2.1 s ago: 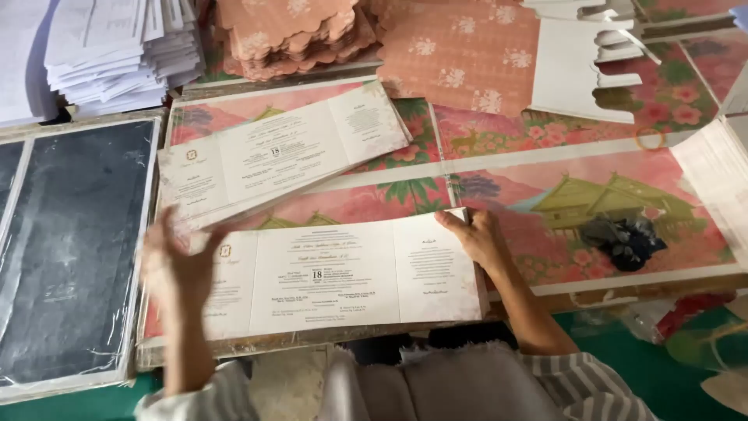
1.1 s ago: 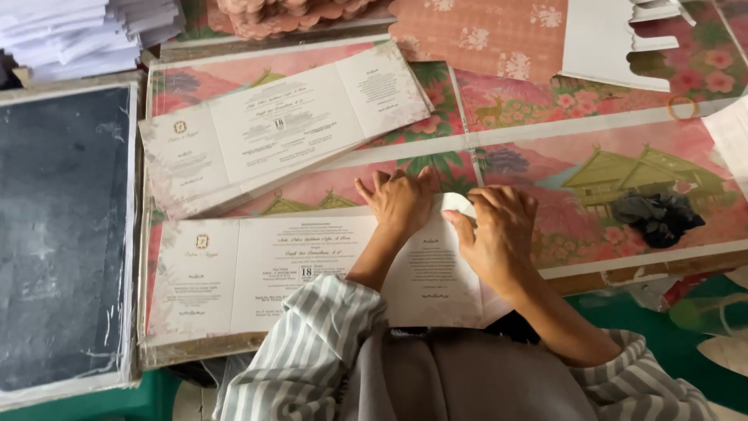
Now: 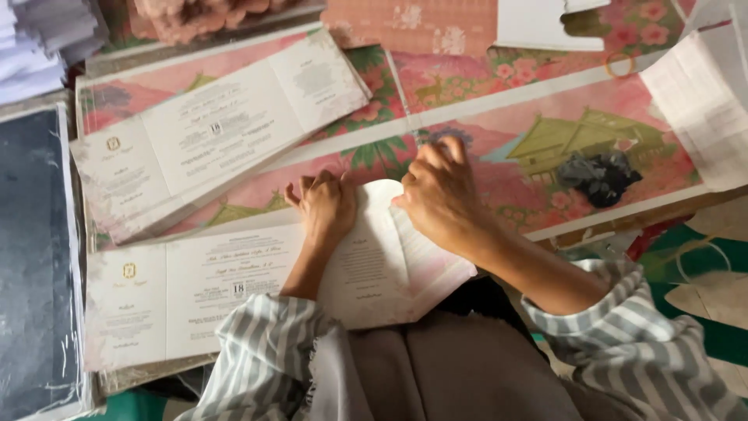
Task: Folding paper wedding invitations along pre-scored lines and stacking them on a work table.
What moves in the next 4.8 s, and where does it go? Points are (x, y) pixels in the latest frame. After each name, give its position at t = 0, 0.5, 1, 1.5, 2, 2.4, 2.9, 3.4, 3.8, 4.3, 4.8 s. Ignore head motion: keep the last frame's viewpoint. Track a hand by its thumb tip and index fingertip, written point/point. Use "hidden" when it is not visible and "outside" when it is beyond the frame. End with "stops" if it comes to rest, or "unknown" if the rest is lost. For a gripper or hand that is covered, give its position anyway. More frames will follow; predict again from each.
left hand: (351, 173)/(341, 195) (346, 174)/(344, 192) (338, 172)/(345, 198) (321, 182)/(330, 214) (309, 182)/(321, 210) (302, 180)/(316, 210) (298, 182)/(317, 208) (296, 183)/(316, 208) (291, 186)/(314, 211) (291, 186)/(315, 213) (293, 188)/(316, 217)

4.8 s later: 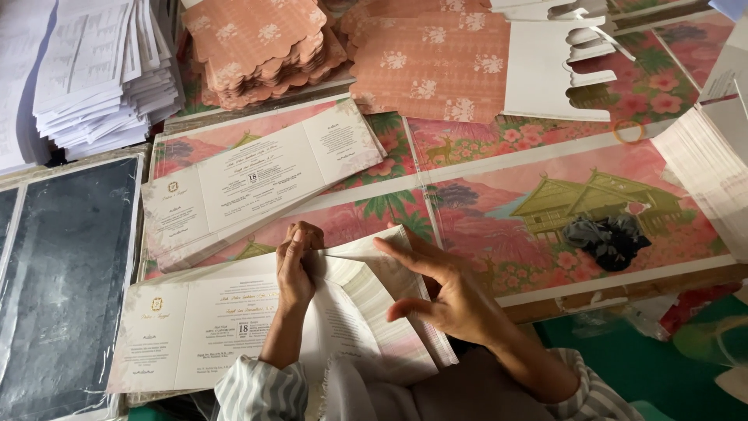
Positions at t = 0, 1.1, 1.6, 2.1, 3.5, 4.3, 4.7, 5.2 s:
thick stack of white invitations: (255, 323) (257, 320) (255, 315) (244, 318) (240, 321) stops
left hand: (301, 233)/(320, 259) (294, 230)/(319, 257) (330, 223)/(345, 237) (314, 225)/(338, 255) (292, 240)/(322, 261) stops
right hand: (383, 317)/(375, 242) (383, 298)/(375, 244) (422, 258)/(430, 193) (374, 287)/(364, 258) (339, 300)/(336, 233) (344, 295)/(332, 248) (348, 297)/(344, 243) (342, 305)/(341, 247)

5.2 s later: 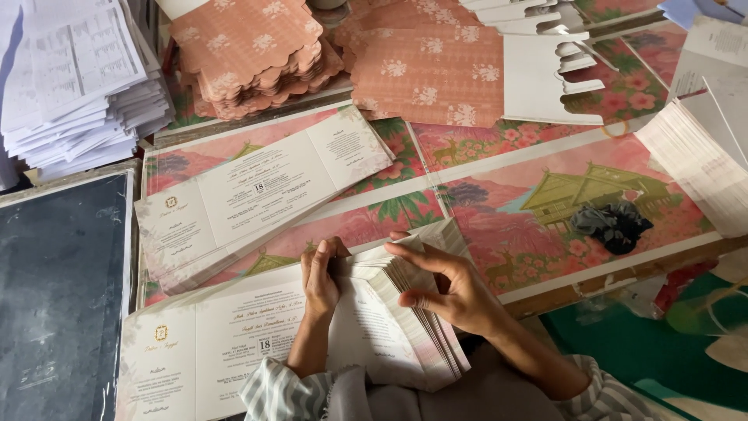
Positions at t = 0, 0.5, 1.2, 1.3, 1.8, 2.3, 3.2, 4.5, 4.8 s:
thick stack of white invitations: (277, 333) (277, 332) (280, 332) (281, 332) (277, 338) (270, 345) stops
left hand: (323, 242)/(352, 260) (326, 244)/(353, 260) (336, 241)/(358, 257) (350, 237)/(367, 256) (369, 240)/(364, 262) (353, 243)/(345, 259) (328, 260)/(332, 237) (342, 244)/(349, 273) (335, 247)/(343, 277)
right hand: (396, 302)/(387, 245) (403, 286)/(382, 256) (409, 280)/(399, 245) (424, 271)/(414, 235) (408, 263)/(411, 279) (378, 281)/(376, 267) (384, 284)/(395, 276) (403, 312)/(407, 306) (409, 299)/(400, 291)

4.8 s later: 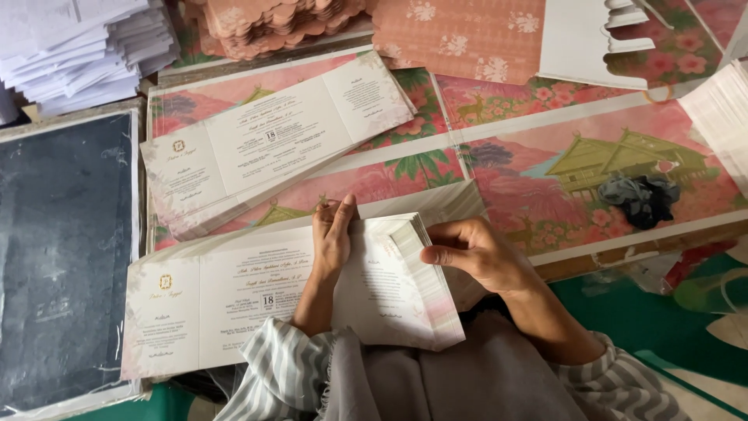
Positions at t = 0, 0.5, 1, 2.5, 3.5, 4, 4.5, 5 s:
thick stack of white invitations: (279, 290) (284, 289) (281, 293) (274, 292) (274, 301) (309, 266) (279, 296) (277, 298)
left hand: (350, 198)/(356, 230) (347, 198)/(354, 229) (346, 198)/(354, 228) (338, 201)/(352, 227) (329, 208)/(339, 224) (330, 212)/(331, 237) (324, 210)/(345, 228) (326, 208)/(347, 229)
right hand: (426, 254)/(417, 246) (423, 245)/(408, 219) (411, 270)/(402, 211) (401, 272)/(400, 208) (404, 260)/(386, 231) (408, 284)/(400, 223) (391, 289)/(390, 219) (384, 299)/(381, 224)

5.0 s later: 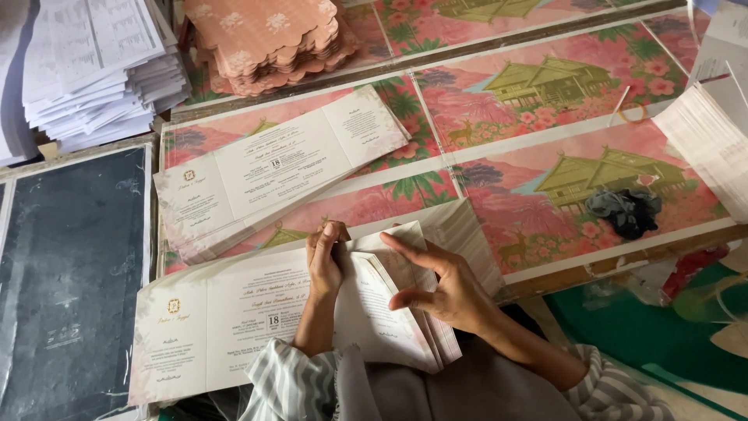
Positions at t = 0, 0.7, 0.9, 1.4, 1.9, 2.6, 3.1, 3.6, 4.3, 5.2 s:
thick stack of white invitations: (284, 311) (284, 311) (285, 311) (284, 311) (283, 313) (277, 318) (277, 321) (298, 308) (328, 305) (328, 305)
left hand: (329, 226)/(349, 246) (330, 225)/(348, 247) (331, 225)/(349, 246) (330, 225)/(348, 246) (327, 225)/(346, 245) (333, 225)/(351, 247) (315, 227)/(339, 246) (344, 223)/(354, 201) outside outside/(434, 419)
right hand: (385, 308)/(381, 237) (390, 290)/(386, 233) (394, 282)/(387, 228) (384, 298)/(382, 237) (386, 294)/(384, 236) (381, 295)/(375, 249) (366, 302)/(363, 252) (431, 266)/(420, 239) (434, 261)/(418, 244) (426, 263)/(429, 255)

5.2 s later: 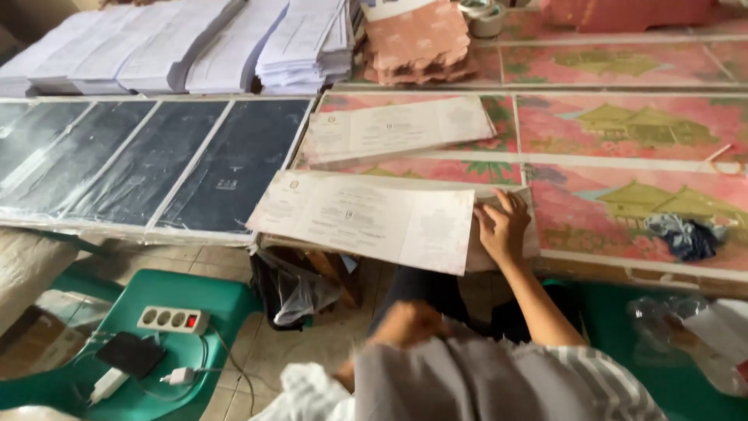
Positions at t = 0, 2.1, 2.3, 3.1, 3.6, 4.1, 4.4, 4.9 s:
thin stack of white invitations: (397, 129) (394, 124) (390, 116) (391, 141) (390, 143) (388, 139) (388, 139) (424, 143)
small batch of white invitations: (360, 220) hidden hidden (464, 136) (488, 136) (494, 139) (502, 133) (469, 102)
left hand: (444, 328)/(441, 327) (444, 139)/(463, 122) (445, 104)/(455, 99) (431, 173)/(431, 150) (432, 168)/(426, 156) (429, 162)/(423, 155) (423, 157)/(419, 155) (457, 164)/(465, 121)

